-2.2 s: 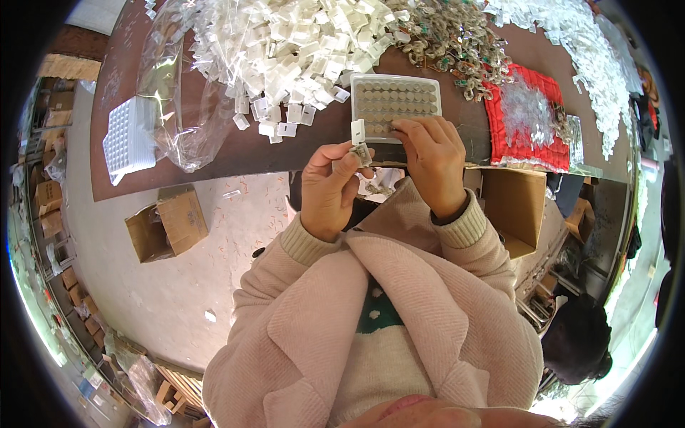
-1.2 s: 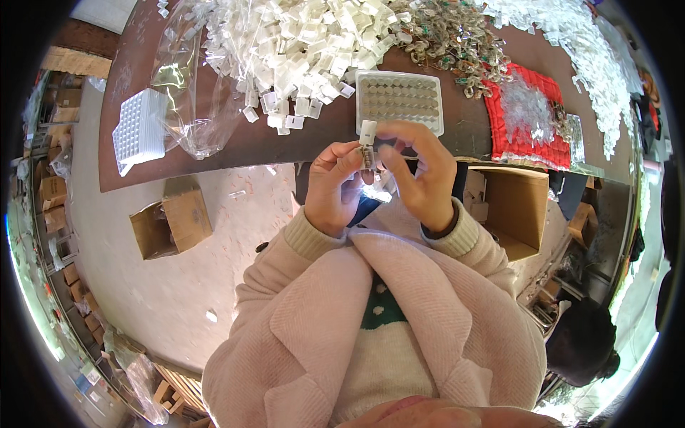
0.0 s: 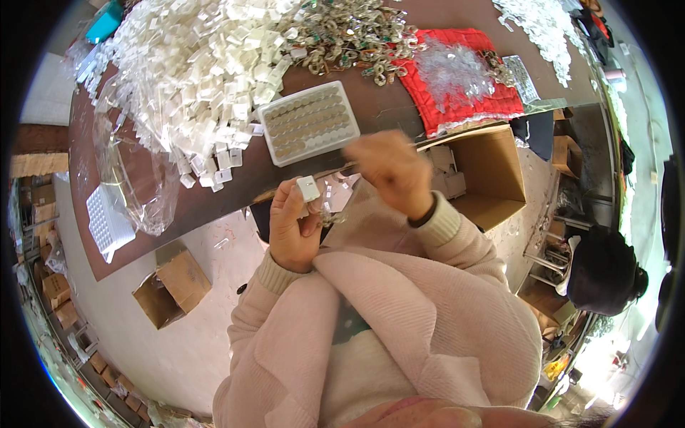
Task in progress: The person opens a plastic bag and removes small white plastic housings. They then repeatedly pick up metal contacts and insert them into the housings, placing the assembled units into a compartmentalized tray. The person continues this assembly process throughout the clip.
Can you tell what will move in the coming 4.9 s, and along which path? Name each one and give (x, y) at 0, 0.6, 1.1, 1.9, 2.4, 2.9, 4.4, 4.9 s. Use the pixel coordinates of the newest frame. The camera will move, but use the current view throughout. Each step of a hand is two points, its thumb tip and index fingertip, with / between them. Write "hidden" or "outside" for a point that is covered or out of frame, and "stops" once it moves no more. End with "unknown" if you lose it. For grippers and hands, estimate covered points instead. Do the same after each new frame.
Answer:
white plastic housing with coiled LED wire: (308, 189) (308, 185) (308, 187) (319, 187) (319, 190) (172, 180) (143, 178) (143, 178)
left hand: (288, 187)/(298, 182) (293, 184)/(303, 177) (292, 183)/(301, 178) (302, 192)/(304, 180) (310, 195)/(306, 182) (184, 166)/(174, 161) (283, 182)/(280, 162) (282, 186)/(280, 169)
right hand: (366, 163)/(358, 152) (445, 110)/(444, 100) (445, 96)/(448, 88) (330, 176)/(322, 171) (334, 183)/(329, 177) (322, 181)/(318, 168) (380, 73)/(371, 64) (403, 40)/(405, 26)

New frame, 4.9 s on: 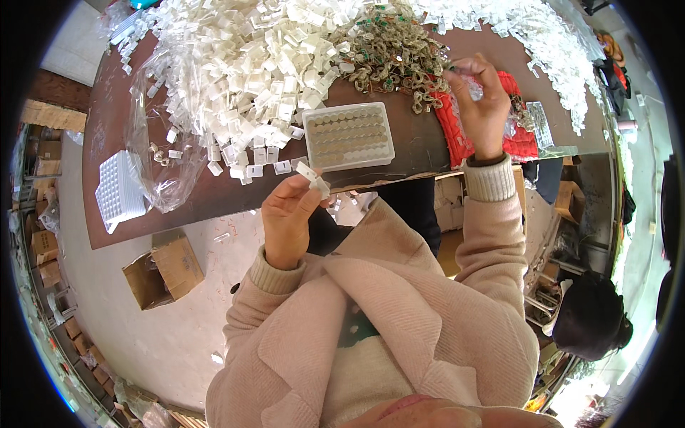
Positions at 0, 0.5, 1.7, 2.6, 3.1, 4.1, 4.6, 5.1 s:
white hinged plastic housing: (312, 178) (317, 184) (303, 178) (296, 182) (306, 177) (314, 170) stops
coiled LED wire with green contact board: (458, 68) (340, 192) (354, 191) (346, 183) (325, 202) (333, 202) (332, 209) (328, 204)
left hand: (314, 192)/(314, 174) (328, 202)/(316, 179) (313, 200)/(293, 190) (304, 201)/(286, 193) (307, 197)/(299, 188) (307, 188)/(305, 179) (309, 191)/(309, 182) (304, 188)/(302, 182)
right hand: (447, 76)/(452, 64) (353, 192)/(347, 180) (336, 198)/(342, 189) (325, 195)/(334, 175) (331, 203)/(324, 190) (345, 166)/(341, 156) (338, 184)/(322, 170) (348, 161)/(337, 150)

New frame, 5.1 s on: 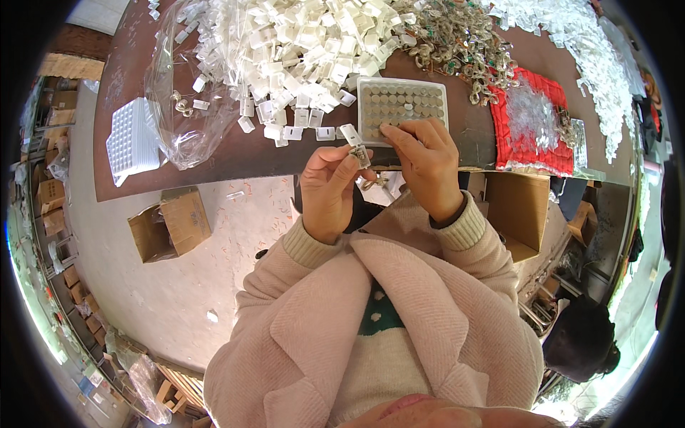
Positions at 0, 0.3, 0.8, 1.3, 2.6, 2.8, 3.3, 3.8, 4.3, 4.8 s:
white hinged plastic housing: (356, 146) (357, 145) (362, 148) (368, 153) (379, 171) (371, 171) (356, 170) (380, 171) stops
coiled LED wire with green contact board: (370, 182) (372, 181) (378, 187) (381, 194) (381, 207) (380, 205) (367, 205) (391, 198) (389, 203) (389, 204)
left hand: (346, 160)/(345, 153) (348, 158)/(347, 150) (350, 163)/(351, 153) (357, 171)/(360, 158) (356, 175)/(363, 163) (351, 172)/(359, 161) (336, 164)/(359, 157) (363, 166)/(370, 170) stops
right hand: (398, 139)/(390, 125) (401, 137)/(394, 123) (389, 161)/(383, 149) (386, 161)/(387, 154) (383, 167)/(386, 152) (378, 178)/(379, 161) (374, 183)/(372, 173) (510, 143)/(514, 133) (507, 146)/(508, 142) (506, 141)/(508, 138)

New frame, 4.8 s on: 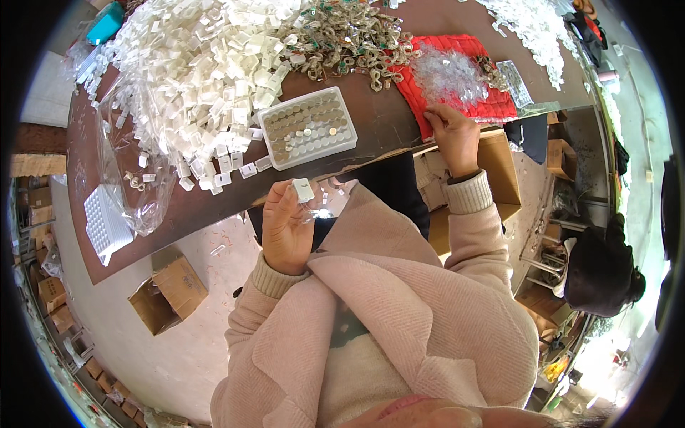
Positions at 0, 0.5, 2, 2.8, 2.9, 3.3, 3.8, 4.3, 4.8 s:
white hinged plastic housing: (303, 190) (305, 190) (314, 190) (304, 186) (303, 191) (293, 195) (280, 199) hidden hidden
coiled LED wire with green contact board: (319, 213) (318, 215) (329, 211) (317, 213) (314, 217) (299, 225) (295, 223) hidden hidden
coiled LED wire with green contact board: hidden hidden hidden hidden hidden hidden (403, 48) (303, 169) (295, 190)
left hand: (285, 187)/(293, 187) (287, 187)/(295, 186) (301, 196)/(303, 182) (291, 189)/(299, 171) (290, 188)/(300, 170) (294, 188)/(303, 180) (300, 189)/(303, 174) (295, 178)/(286, 168) (262, 189)/(257, 178)
right hand: (430, 112)/(431, 108) (432, 107)/(433, 102) (329, 177)/(324, 175) (387, 95)/(376, 83) (395, 86)/(385, 76) (394, 79)/(392, 70) (407, 57)/(405, 47) (309, 176)/(301, 158) (313, 185)/(300, 178)

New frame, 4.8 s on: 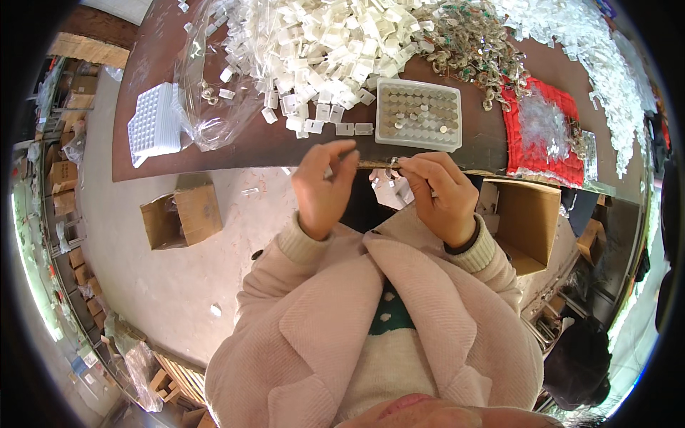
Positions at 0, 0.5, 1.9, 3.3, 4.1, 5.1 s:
white hinged plastic housing: hidden hidden (332, 177) (347, 171) (356, 169) (343, 167)
white hinged plastic housing: (354, 128) (369, 167) (354, 148) (372, 146) (386, 142) (371, 145)
coiled LED wire with green contact board: (392, 168) (390, 175) (370, 164) (393, 179) (406, 182) (390, 184)
left hand: (350, 152)/(350, 140) (357, 176)/(355, 158) (362, 172)/(345, 158) (367, 162)/(361, 151) (375, 163)/(373, 151) (358, 157)/(359, 150)
right hand: (408, 171)/(404, 159) (399, 168)/(396, 156) (379, 177)/(375, 156) (440, 147)/(440, 130) (409, 159)/(407, 149) (406, 136)/(399, 124)

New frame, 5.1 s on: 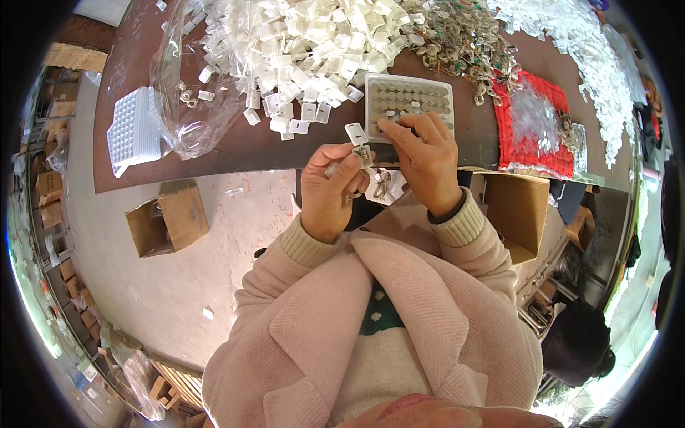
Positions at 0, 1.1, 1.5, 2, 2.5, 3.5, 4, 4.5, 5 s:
white hinged plastic housing: (332, 169) hidden hidden hidden hidden hidden (373, 187) (359, 191) (355, 188)
white hinged plastic housing: (361, 144) (364, 154) (367, 167) (365, 166) (358, 164) (396, 175) (408, 185) (397, 186) (396, 186)
coiled LED wire with green contact board: (381, 185) (383, 200) (383, 214) (372, 217) (368, 212) (400, 215) (405, 220) (390, 220) (391, 217)
left hand: (347, 158)/(348, 150) (350, 162)/(353, 153) (347, 162)/(357, 159) (345, 158)/(352, 160) (344, 154)/(353, 159) (380, 172)/(391, 166) (390, 184)/(396, 173) (384, 191)/(382, 175) (382, 185)/(382, 173)
right hand: (396, 134)/(389, 122) (383, 162)/(380, 142) (375, 173)/(377, 157) (375, 176)/(373, 169) (371, 175)/(368, 165) (507, 139)/(511, 133) (452, 174)/(454, 169) (418, 201)/(413, 181) (413, 187)/(413, 180)

